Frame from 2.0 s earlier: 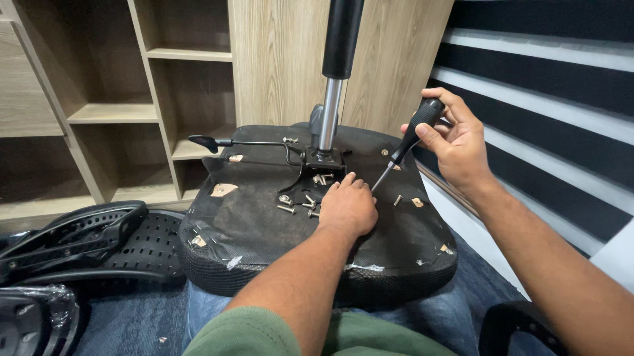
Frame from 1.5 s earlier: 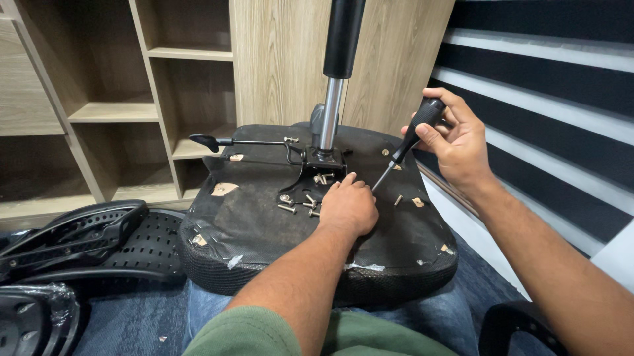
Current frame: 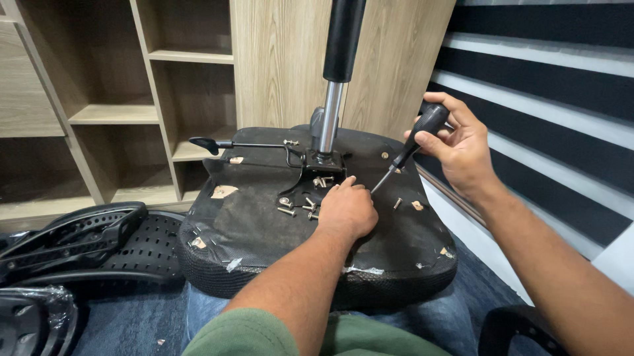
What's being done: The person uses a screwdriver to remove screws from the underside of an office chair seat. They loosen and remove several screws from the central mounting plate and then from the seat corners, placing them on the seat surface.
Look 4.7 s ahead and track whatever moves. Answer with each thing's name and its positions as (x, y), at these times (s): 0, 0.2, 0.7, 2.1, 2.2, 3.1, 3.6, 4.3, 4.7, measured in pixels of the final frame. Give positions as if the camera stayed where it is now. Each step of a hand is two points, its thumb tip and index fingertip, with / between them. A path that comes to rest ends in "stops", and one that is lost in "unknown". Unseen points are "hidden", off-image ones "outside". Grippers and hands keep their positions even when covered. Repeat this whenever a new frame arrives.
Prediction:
right hand: (415, 137)/(425, 97) (412, 131)/(429, 99) (415, 131)/(426, 102) (424, 134)/(427, 90) (424, 134)/(427, 91) (423, 131)/(426, 90) (421, 133)/(422, 93) (413, 129)/(424, 100) (429, 134)/(424, 92)

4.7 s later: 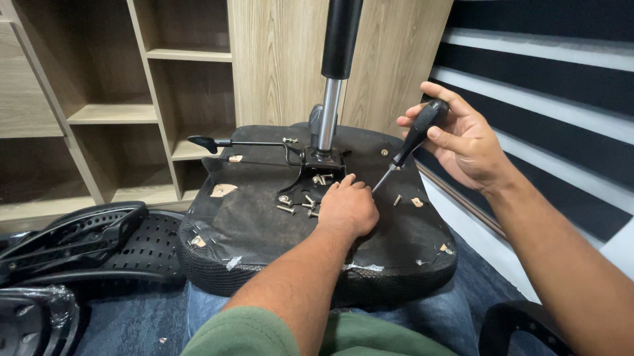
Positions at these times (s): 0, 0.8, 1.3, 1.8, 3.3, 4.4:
right hand: (429, 131)/(423, 88) (416, 132)/(421, 91) (421, 129)/(423, 86) (413, 130)/(416, 89) stops

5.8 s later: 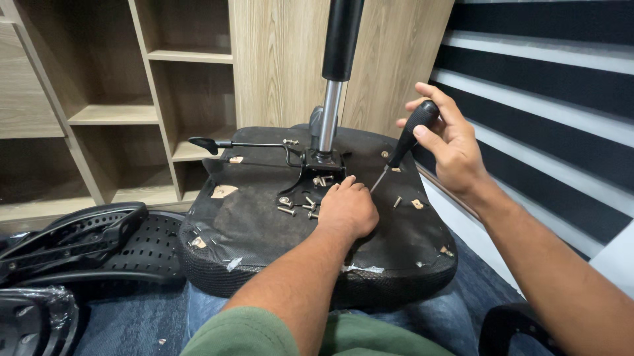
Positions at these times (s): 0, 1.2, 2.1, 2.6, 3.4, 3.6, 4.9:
right hand: (414, 131)/(420, 92) (398, 138)/(414, 104) (401, 142)/(413, 103) (421, 122)/(419, 87) (435, 119)/(432, 87) (422, 125)/(425, 99) (426, 117)/(427, 105)

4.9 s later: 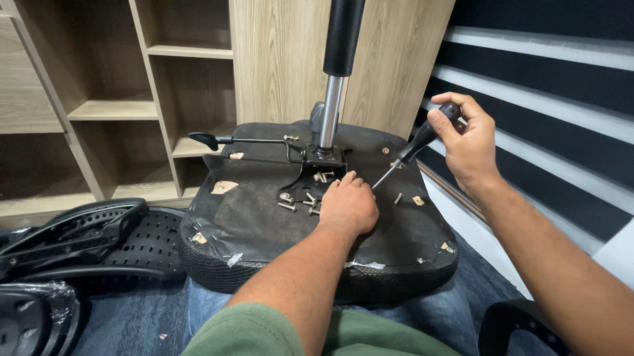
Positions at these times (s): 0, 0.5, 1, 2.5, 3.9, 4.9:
right hand: (430, 112)/(431, 100) (440, 117)/(435, 91) (424, 117)/(427, 95) (429, 119)/(434, 86) (413, 118)/(422, 88) (414, 127)/(419, 87)

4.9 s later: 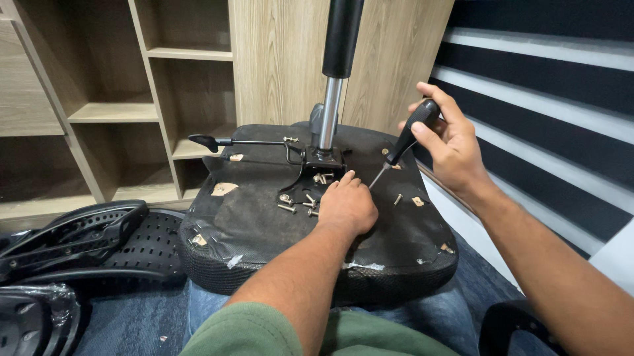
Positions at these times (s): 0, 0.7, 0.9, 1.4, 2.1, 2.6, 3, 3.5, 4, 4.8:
right hand: (412, 128)/(418, 89) (411, 132)/(417, 90) (405, 132)/(417, 100) (423, 120)/(425, 100) (434, 123)/(432, 93) (424, 120)/(429, 101) (425, 117)/(428, 96) (428, 119)/(430, 89) (424, 126)/(432, 86) (415, 131)/(426, 90)

